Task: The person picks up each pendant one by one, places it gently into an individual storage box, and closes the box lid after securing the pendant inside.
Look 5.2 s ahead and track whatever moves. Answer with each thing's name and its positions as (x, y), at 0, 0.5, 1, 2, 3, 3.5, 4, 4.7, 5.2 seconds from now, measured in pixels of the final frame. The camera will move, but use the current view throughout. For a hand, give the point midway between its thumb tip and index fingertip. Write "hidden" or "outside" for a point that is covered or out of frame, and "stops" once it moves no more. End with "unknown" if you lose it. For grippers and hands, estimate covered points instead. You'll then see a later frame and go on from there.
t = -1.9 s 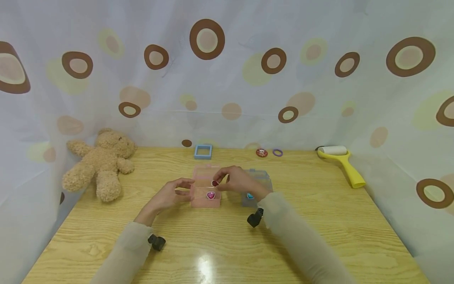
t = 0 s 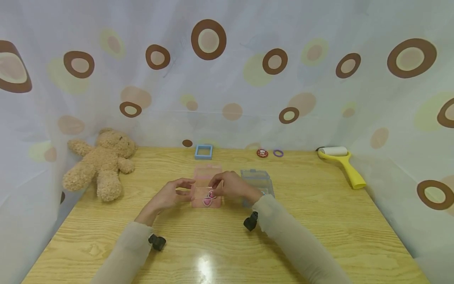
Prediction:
right hand: (217, 188) (221, 177) (224, 172) (226, 167) (226, 162) (224, 171) (223, 184) stops

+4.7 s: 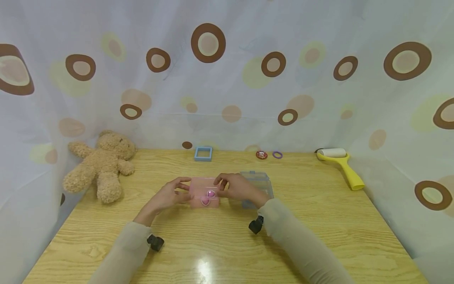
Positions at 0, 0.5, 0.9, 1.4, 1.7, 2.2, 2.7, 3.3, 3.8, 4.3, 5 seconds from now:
left hand: (198, 185) (198, 186) (197, 181) (208, 178) (219, 178) (239, 184) (248, 190) (250, 192) stops
right hand: (221, 188) (222, 187) (230, 179) (246, 170) (256, 167) (266, 166) (269, 170) (270, 174) (272, 168) (275, 164) (276, 170)

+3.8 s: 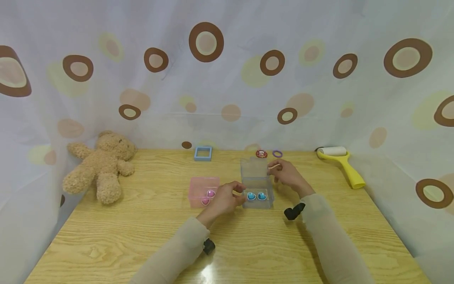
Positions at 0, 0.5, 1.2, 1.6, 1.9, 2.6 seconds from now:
right hand: (271, 168) (275, 163) (276, 169) (275, 178) (274, 182) (272, 186)

